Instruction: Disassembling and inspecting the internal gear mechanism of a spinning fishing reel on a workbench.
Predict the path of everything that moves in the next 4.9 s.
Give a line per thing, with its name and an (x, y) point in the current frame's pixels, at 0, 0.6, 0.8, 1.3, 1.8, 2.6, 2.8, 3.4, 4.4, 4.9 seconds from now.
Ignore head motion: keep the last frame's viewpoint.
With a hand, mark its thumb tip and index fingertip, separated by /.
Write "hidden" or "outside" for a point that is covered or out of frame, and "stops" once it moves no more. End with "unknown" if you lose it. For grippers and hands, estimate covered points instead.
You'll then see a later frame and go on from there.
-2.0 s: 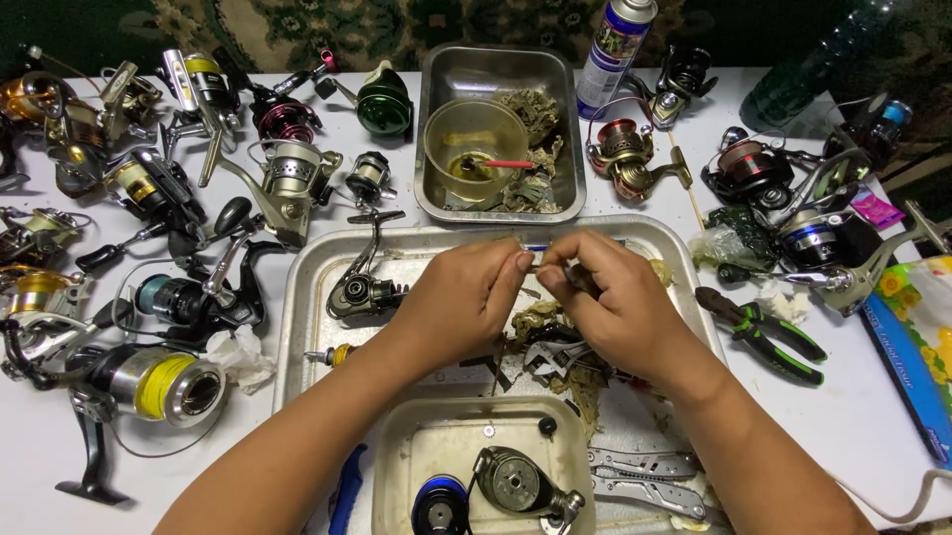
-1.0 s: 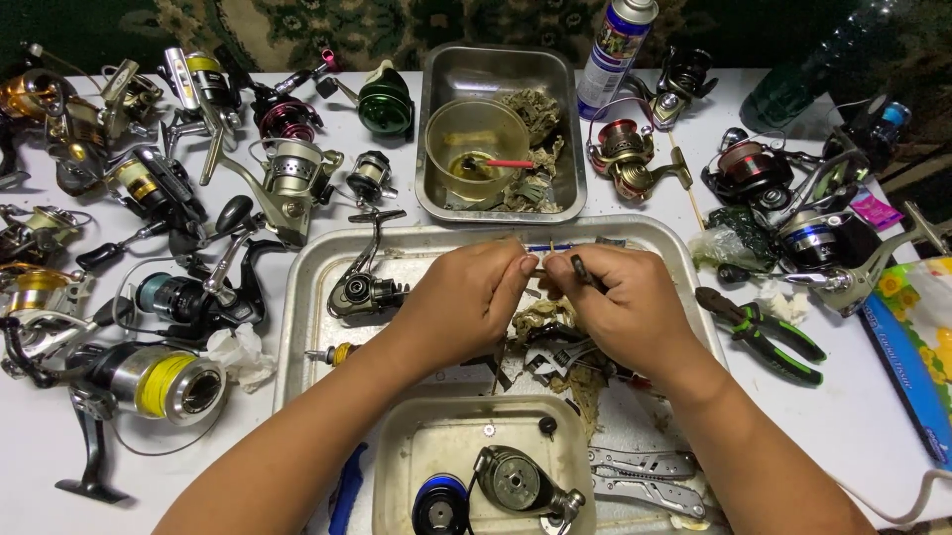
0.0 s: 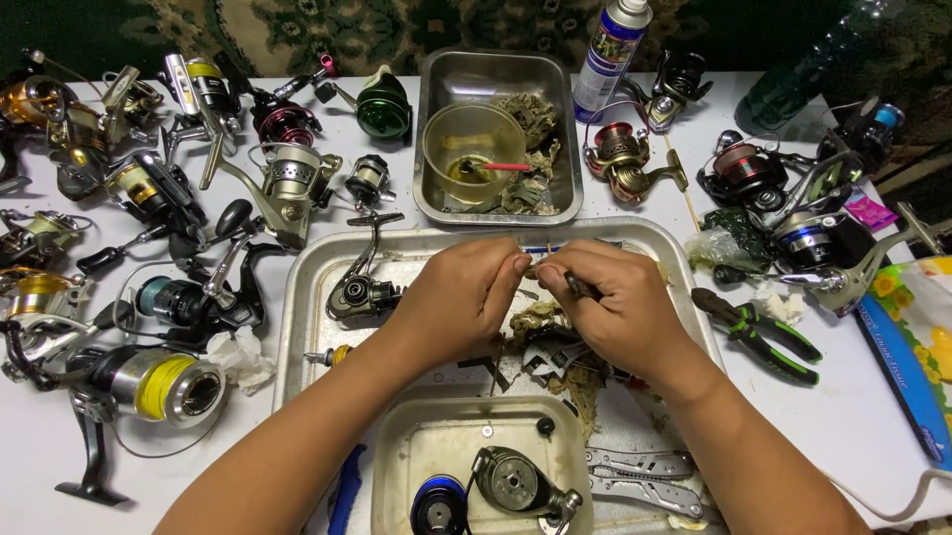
small brass pinion gear: (531, 270) (536, 262) (535, 264) (532, 269) (532, 252) (483, 202) (483, 196) (495, 217) (484, 204) (491, 216)
steel combination wrench: (579, 287) (609, 259) (605, 266) (605, 278) (610, 262) (601, 285) (607, 300) (638, 319) stops
left hand: (525, 254)/(511, 286) (520, 251)/(509, 281) (521, 253)/(512, 283) (516, 244)/(514, 303) (525, 249)/(537, 245) (486, 221)/(486, 189) (478, 212)/(482, 181) (491, 229)/(495, 204) (486, 219)/(485, 204) (494, 228)/(497, 220)
right hand: (547, 260)/(528, 277) (554, 279)/(547, 259) (547, 282)/(545, 258) (542, 275)/(536, 254) (575, 260)/(588, 281) (603, 298)/(588, 270) (606, 318)/(597, 296) (503, 232)/(501, 208) (638, 243)/(617, 200) (687, 325)/(653, 317)

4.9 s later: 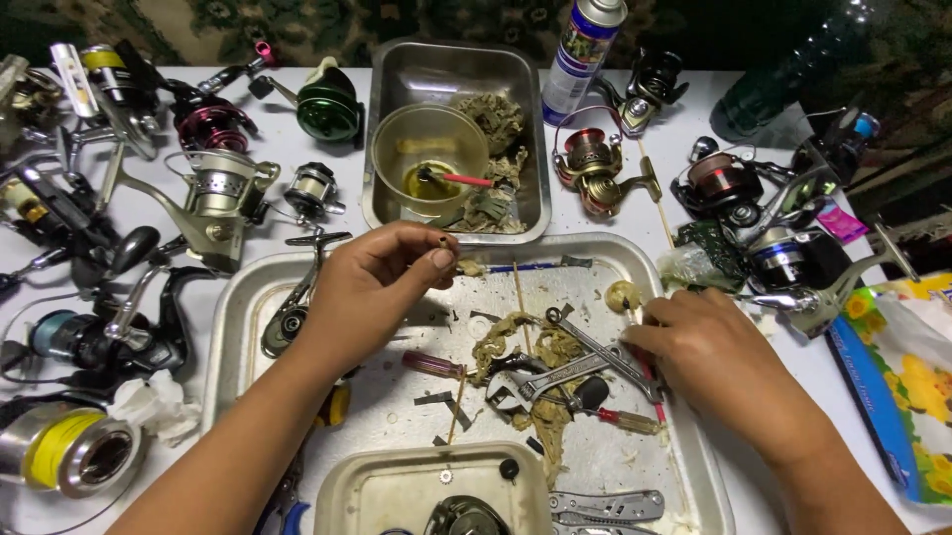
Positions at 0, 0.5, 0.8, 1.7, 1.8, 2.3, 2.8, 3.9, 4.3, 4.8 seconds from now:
small brass pinion gear: (445, 245) (452, 250) (450, 252) (465, 263) (466, 264) (452, 245) (434, 228) (428, 220) (433, 222) (475, 273)
thin red-handled brush: (649, 377) (648, 347) (670, 314) (704, 280) (705, 281) (668, 344) (640, 363) (640, 394) stops
stained crumpled tissue: (528, 345) (528, 345) (528, 345) (528, 345) (528, 345) (528, 345) (528, 345) (528, 345) (507, 343) (484, 364)
left hand: (448, 261)/(452, 249) (446, 256)/(458, 247) (444, 254)/(461, 241) (466, 277)/(469, 262) (465, 277)/(469, 261) (452, 264)/(455, 240) (435, 246)/(437, 222) (424, 236)/(429, 214) (429, 244)/(435, 221) (471, 288)/(478, 275)
right hand: (658, 352)/(623, 343) (663, 319)/(645, 306) (657, 284)/(655, 277) (661, 275)/(656, 270) (661, 275)/(656, 272) (651, 338)/(642, 312) (652, 348)/(628, 318) (525, 310)/(513, 300) (528, 320)/(518, 310) (535, 309)/(508, 273)

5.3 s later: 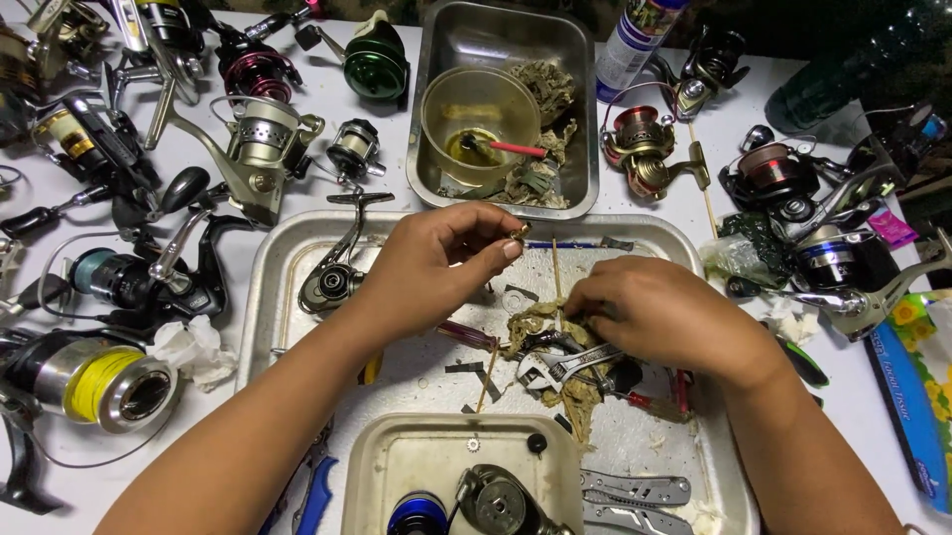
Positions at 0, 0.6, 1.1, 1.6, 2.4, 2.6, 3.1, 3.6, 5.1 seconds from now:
small brass pinion gear: (519, 233) (540, 257) (547, 272) (541, 270) (542, 272) (545, 274) (549, 274) (545, 274) (538, 268)
small dark sandpaper scrap: hidden (586, 262) (566, 272) (555, 268) (559, 275) (551, 282) (555, 282) (549, 286) (552, 273)
left hand: (510, 248)/(518, 231) (527, 267)/(538, 261) (532, 277)/(548, 272) (530, 277)/(547, 270) (531, 276)/(543, 267) (525, 279)/(535, 266) (532, 288)/(532, 273) (524, 285)/(526, 272) (529, 275)/(524, 263)
right hand: (587, 322)/(569, 307) (592, 274)/(588, 248) (567, 279)/(561, 258) (571, 280)/(557, 270) stops

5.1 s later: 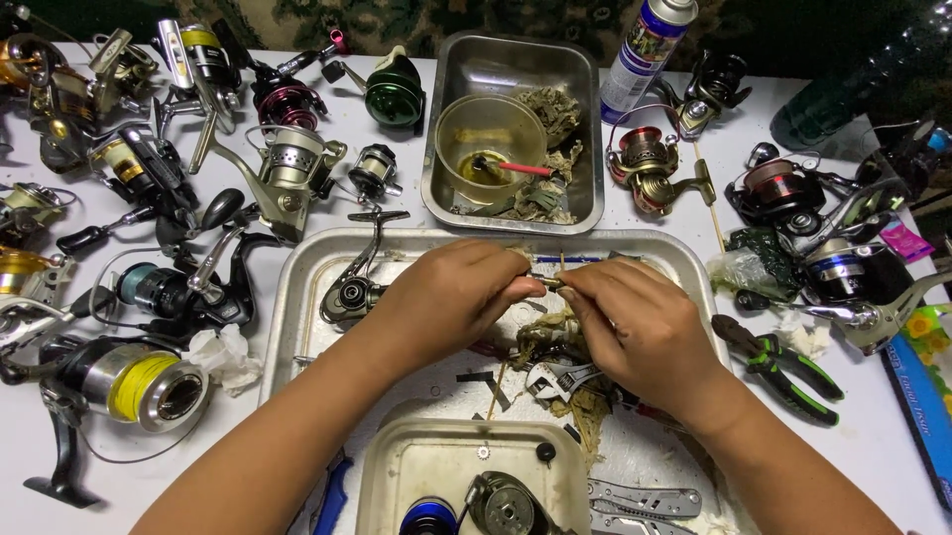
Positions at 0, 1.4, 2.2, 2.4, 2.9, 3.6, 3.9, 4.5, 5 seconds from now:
left hand: (534, 286)/(530, 275) (539, 286)/(541, 267) (533, 288)/(548, 268) (534, 288)/(548, 268) (533, 289)/(550, 268) stops
right hand: (572, 286)/(557, 281) (571, 288)/(558, 284) (571, 293)/(555, 293) (570, 295)/(553, 291) (573, 300)/(555, 300) (571, 297)/(556, 300) (574, 298)/(557, 297) (571, 292)/(557, 289) (575, 291)/(560, 289)

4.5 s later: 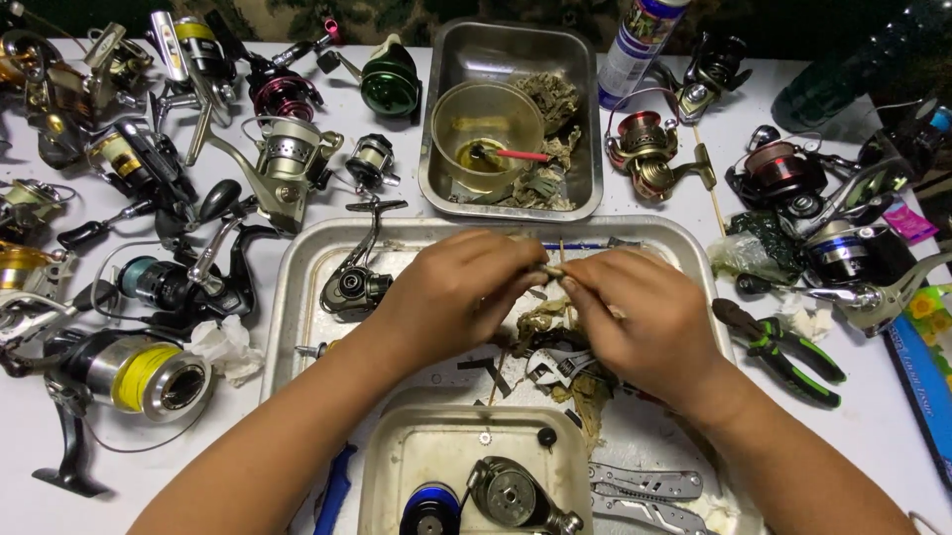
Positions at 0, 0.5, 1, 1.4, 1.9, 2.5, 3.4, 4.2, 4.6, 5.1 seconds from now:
small brass pinion gear: (549, 270) (547, 272) (552, 280) (553, 281) (542, 259) (552, 272) (567, 284) (571, 290) (570, 285) (523, 233)
small dark sandpaper scrap: (559, 273) (562, 277) (562, 287) (562, 291) (561, 325) (565, 276) hidden hidden hidden hidden
left hand: (536, 278)/(549, 262) (537, 280)/(550, 260) (535, 279)/(554, 263) (533, 282)/(554, 263) (538, 276)/(543, 247) (546, 288)/(552, 262) (563, 302)/(570, 279) (551, 296)/(563, 285) (557, 292)/(558, 274) (526, 242)/(531, 221)
right hand: (567, 277)/(553, 275) (571, 276)/(557, 275) (572, 286)/(557, 286) (574, 288)/(558, 292) (570, 331)/(561, 321) (568, 288)/(565, 270) (597, 303)/(592, 280) (579, 301)/(571, 291) (579, 296)/(577, 284) (586, 317)/(569, 303)

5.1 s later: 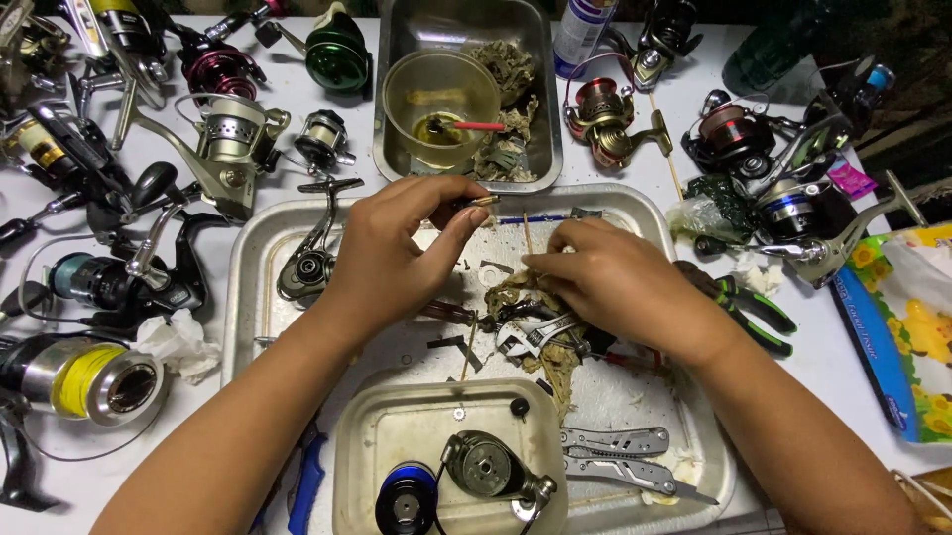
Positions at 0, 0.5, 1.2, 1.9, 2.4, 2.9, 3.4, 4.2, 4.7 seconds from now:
small brass pinion gear: (480, 201) (471, 190) (456, 180) (449, 176) (451, 173) (442, 167) (438, 164) stops
stained crumpled tissue: (518, 293) (528, 295) (556, 290) stops
left hand: (484, 210)/(488, 188) (472, 197)/(475, 179) (460, 186)/(462, 169) (450, 185)/(447, 172) (451, 183)/(448, 167) (444, 180)/(444, 163) (438, 177)/(440, 161) (437, 172)/(436, 154) (437, 171)/(436, 153)
right hand: (551, 285)/(534, 272) (554, 282)/(534, 270) (527, 358)/(524, 354) (527, 338)/(514, 335) (546, 330)/(528, 315) (539, 323)/(532, 319) (543, 323)/(531, 316) (547, 332)/(544, 326) (543, 315)/(531, 308)

